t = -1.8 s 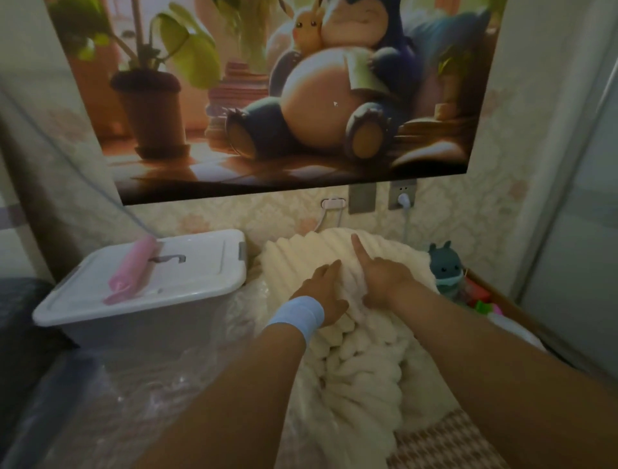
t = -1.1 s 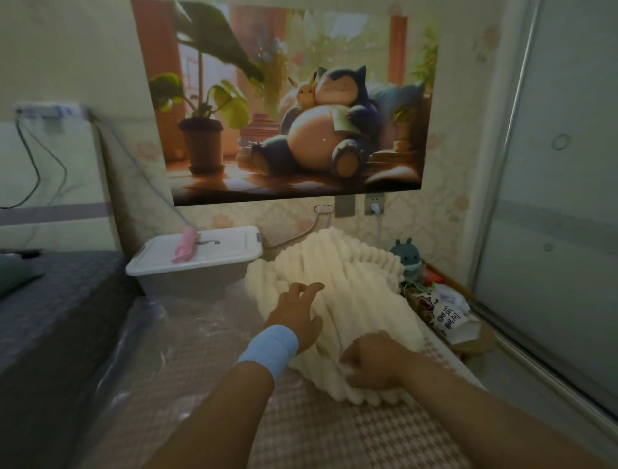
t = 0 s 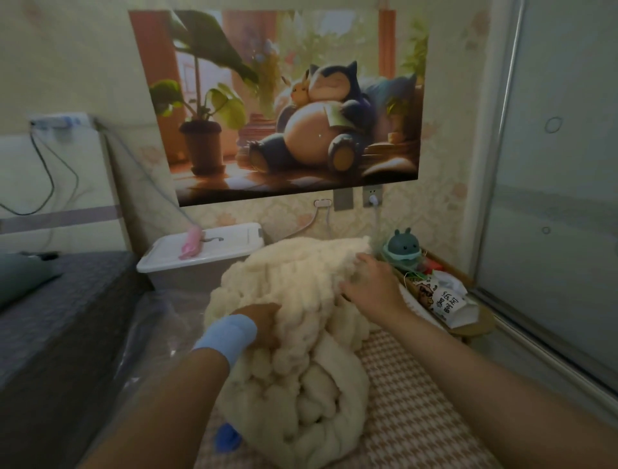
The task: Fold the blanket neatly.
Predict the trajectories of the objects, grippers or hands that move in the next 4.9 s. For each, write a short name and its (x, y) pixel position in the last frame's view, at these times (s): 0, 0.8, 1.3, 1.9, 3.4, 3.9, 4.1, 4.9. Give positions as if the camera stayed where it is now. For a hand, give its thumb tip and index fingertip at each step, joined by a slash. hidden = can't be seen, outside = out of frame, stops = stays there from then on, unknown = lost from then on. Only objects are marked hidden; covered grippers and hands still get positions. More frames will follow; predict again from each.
cream ribbed fluffy blanket: (293, 343) (242, 369) (254, 368) (253, 364) (271, 362) (266, 348) (275, 332) (295, 366)
left hand: (283, 344)/(282, 304) (142, 294)/(130, 283) (235, 304)/(231, 300) (264, 348)/(256, 325) (300, 308)/(303, 290) (315, 316)/(309, 280) (303, 279)/(306, 266) (316, 346)/(303, 325)
right hand: (337, 283)/(355, 255) (292, 309)/(306, 279) (322, 326)/(306, 313) (318, 341)/(312, 320) (354, 315)/(349, 305) (348, 282)/(346, 274) (386, 235)/(375, 233) (352, 366)/(333, 325)

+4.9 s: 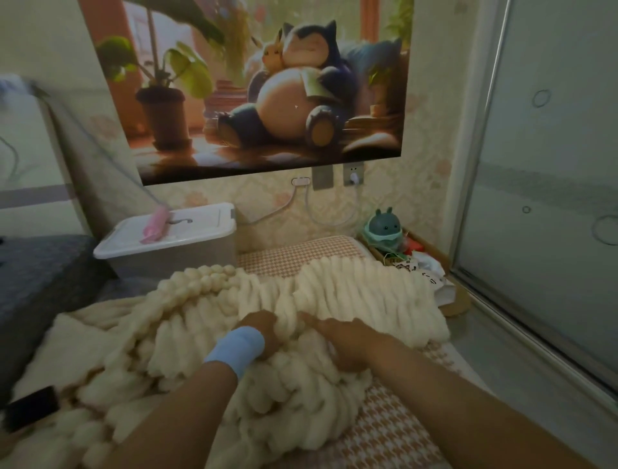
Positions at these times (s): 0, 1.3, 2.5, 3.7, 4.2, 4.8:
cream ribbed fluffy blanket: (261, 358) (232, 392) (270, 356) (260, 339) (246, 365) (257, 351)
left hand: (284, 336)/(272, 314) (180, 357)/(165, 322) (255, 301)/(274, 288) (213, 304)/(216, 301) (183, 322)/(183, 317) (160, 321)/(158, 311)
right hand: (322, 356)/(303, 314) (262, 333)/(257, 323) (304, 291)/(296, 283) (256, 304)/(253, 301) (279, 263)/(285, 268) (281, 263)/(282, 251)

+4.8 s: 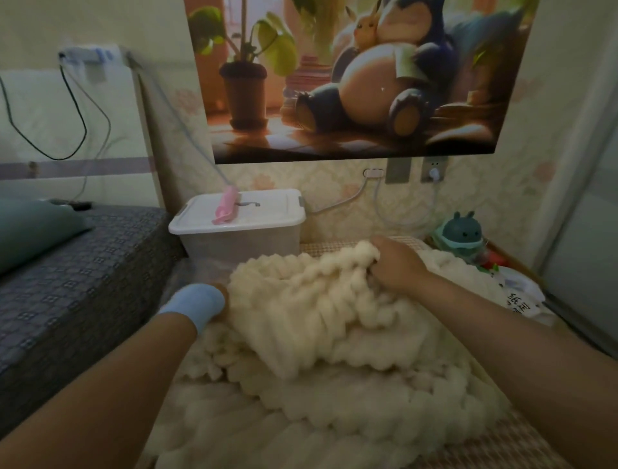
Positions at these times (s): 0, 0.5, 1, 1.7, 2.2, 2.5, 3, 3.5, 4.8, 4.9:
cream ribbed fluffy blanket: (328, 358) (308, 331) (301, 325) (312, 308) (310, 312) (310, 304) (324, 257) (348, 21) outside outside
left hand: (233, 310)/(230, 298) (300, 277)/(284, 275) (286, 275)/(284, 272) (305, 210)/(303, 203) (284, 190)/(284, 184) (304, 208)/(295, 189) (301, 195)/(300, 195) (292, 29)/(292, 42) outside outside
right hand: (365, 266)/(365, 252) (319, 253)/(320, 252) (312, 256)/(311, 254) (316, 222)/(311, 218) (309, 255)/(299, 234) (300, 223)/(301, 198) (315, 182)/(293, 134) outside outside outside

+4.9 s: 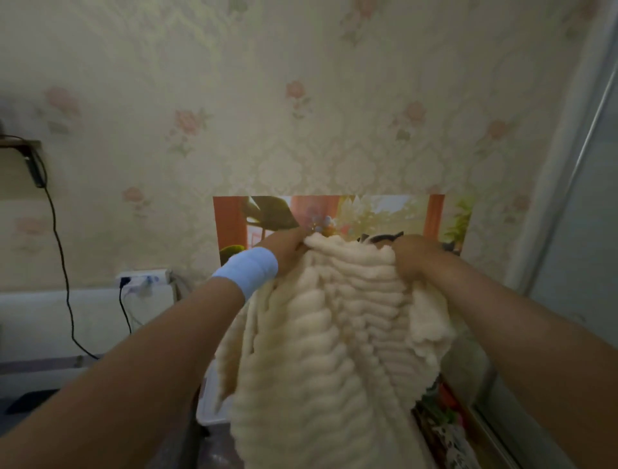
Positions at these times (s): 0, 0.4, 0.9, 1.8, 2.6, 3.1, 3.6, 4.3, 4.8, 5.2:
cream ribbed fluffy blanket: (328, 353) (319, 381) (339, 431) (333, 438) (319, 450) outside outside outside outside outside
left hand: (307, 241)/(312, 232) (258, 336)/(265, 299) (283, 397)/(280, 387) (333, 447)/(336, 446) outside/(333, 455) outside/(321, 467) outside outside outside outside
right hand: (394, 264)/(389, 254) (399, 293)/(387, 295) (404, 353)/(402, 356) outside/(375, 467) outside/(354, 456) outside outside outside outside outside

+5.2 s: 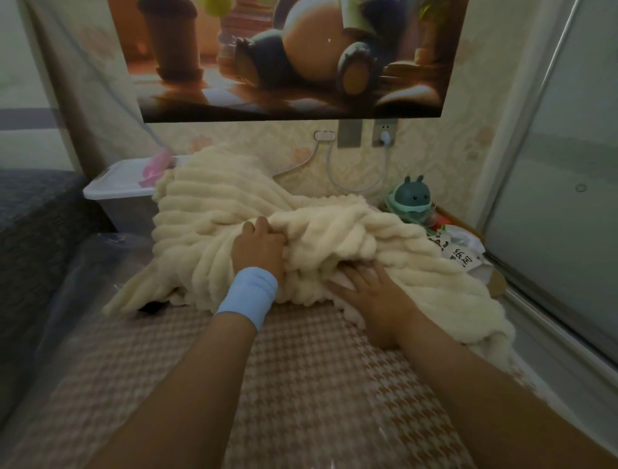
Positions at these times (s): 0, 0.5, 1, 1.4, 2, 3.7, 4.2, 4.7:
cream ribbed fluffy blanket: (304, 251) (299, 244) (308, 255) (293, 269) (277, 252) (280, 288) (271, 286) (265, 286)
left hand: (277, 253)/(280, 240) (346, 294)/(327, 273) (312, 245)/(304, 223) (288, 242)/(288, 229) (239, 303)/(247, 246) (261, 331)/(260, 305) (237, 282)/(237, 261) (264, 238)/(267, 225)
right hand: (354, 329)/(332, 281) (383, 205)/(380, 198) (416, 211)/(427, 208) (328, 308)/(328, 239) (295, 287)/(310, 238) (324, 348)/(306, 307) (363, 271)/(379, 261) (336, 254)/(320, 235)

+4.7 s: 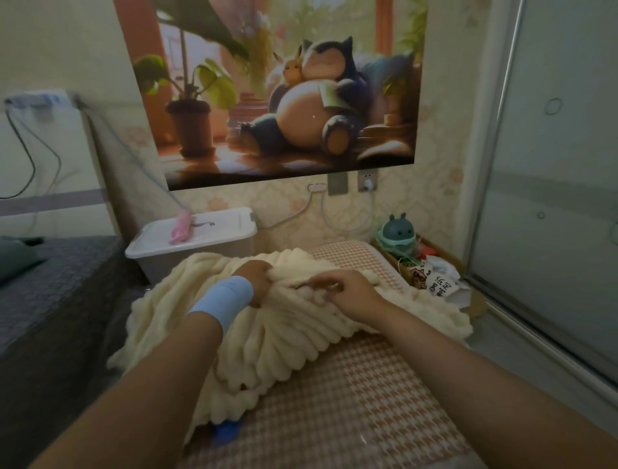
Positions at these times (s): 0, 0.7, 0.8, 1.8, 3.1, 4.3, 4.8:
cream ribbed fluffy blanket: (270, 319) (289, 266) (276, 232) outside outside outside outside
left hand: (268, 282)/(270, 273) (234, 215)/(237, 206) (219, 178)/(220, 175) outside outside outside outside
right hand: (322, 291)/(309, 277) (332, 183)/(331, 186) (325, 156)/(324, 156) outside outside outside outside

